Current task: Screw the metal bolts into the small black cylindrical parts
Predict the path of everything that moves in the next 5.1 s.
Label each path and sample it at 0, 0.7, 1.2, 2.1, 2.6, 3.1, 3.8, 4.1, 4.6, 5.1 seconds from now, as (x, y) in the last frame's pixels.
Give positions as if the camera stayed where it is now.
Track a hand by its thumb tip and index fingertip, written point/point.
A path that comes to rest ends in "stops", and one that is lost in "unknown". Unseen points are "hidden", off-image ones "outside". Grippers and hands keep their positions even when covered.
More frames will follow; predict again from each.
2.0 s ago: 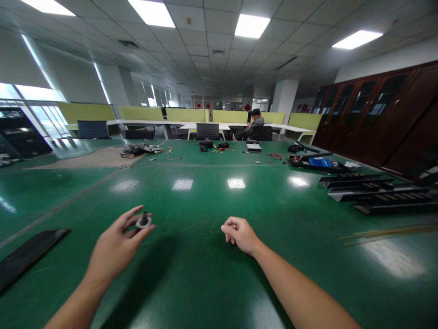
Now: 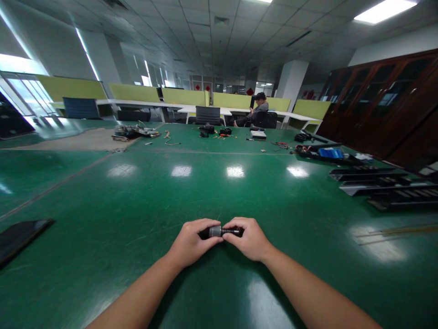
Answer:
right hand: (226, 235)/(222, 231) (226, 234)/(223, 232) (226, 234)/(224, 231) (227, 231)/(226, 230) (228, 230)/(226, 230) (228, 230)/(227, 229) (229, 229)/(228, 229) stops

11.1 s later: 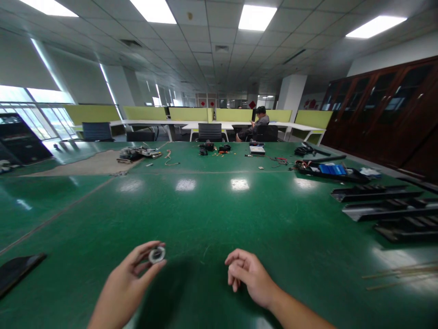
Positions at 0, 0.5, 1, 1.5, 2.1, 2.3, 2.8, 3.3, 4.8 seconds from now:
black and silver cylindrical part with shaft: (156, 255) (218, 265) (220, 269) (220, 269) (219, 267) (219, 268) (219, 267) (218, 266) (215, 261)
small metal coil spring: hidden (228, 265) (232, 268) (232, 267) (232, 266) (232, 266) (233, 266) (234, 265) (238, 260)
left hand: (176, 258)/(174, 243) (219, 273)/(221, 252) (222, 276)/(224, 261) (222, 276)/(224, 261) (222, 276)/(224, 260) (221, 276)/(223, 260) (220, 275)/(222, 260) (220, 274)/(222, 258) (216, 269)/(218, 253)
right hand: (228, 268)/(226, 266) (232, 277)/(229, 253) (230, 274)/(226, 268) (229, 272)/(227, 270) (228, 272)/(229, 269) (228, 272)/(229, 270) (230, 271)/(230, 270) (231, 270)/(233, 269) (232, 262)/(235, 264)

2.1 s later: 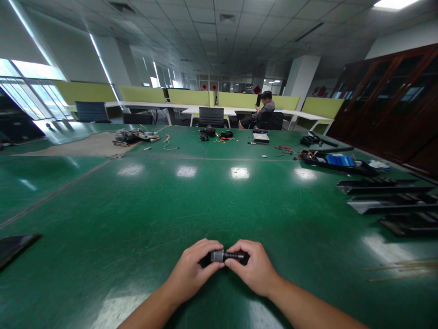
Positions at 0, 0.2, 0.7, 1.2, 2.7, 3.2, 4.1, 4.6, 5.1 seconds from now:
small metal coil spring: (232, 255) (232, 255) (233, 255) (234, 254) (238, 249) (239, 248) hidden hidden (227, 260)
left hand: (221, 265)/(223, 249) (221, 264)/(223, 249) (219, 264)/(222, 248) (219, 263)/(222, 246) (215, 257)/(217, 241) (215, 257)/(217, 241) unknown
right hand: (228, 261)/(229, 258) (228, 261)/(229, 259) (229, 260)/(230, 259) (231, 258)/(233, 258) (232, 251)/(235, 253) (232, 251)/(235, 252) (234, 246)/(234, 251) (230, 253)/(231, 255) (230, 258)/(226, 268)

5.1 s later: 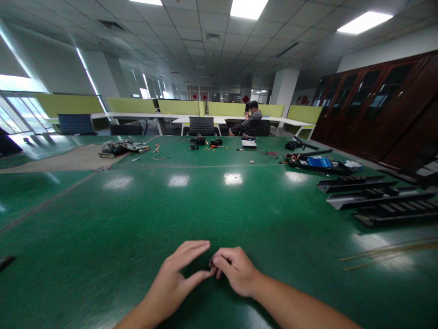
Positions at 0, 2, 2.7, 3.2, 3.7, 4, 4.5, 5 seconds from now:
black and silver cylindrical part with shaft: hidden hidden hidden (197, 237) (207, 248) (208, 250) stops
small metal coil spring: hidden hidden hidden (201, 232) (216, 247) (216, 250) (219, 251) (220, 251)
right hand: (213, 259)/(210, 270) (214, 256)/(207, 272) (213, 258)/(206, 273) (223, 255)/(224, 229) (221, 261)/(216, 240) (218, 257)/(215, 247) (217, 255)/(215, 252) (217, 255)/(215, 254)

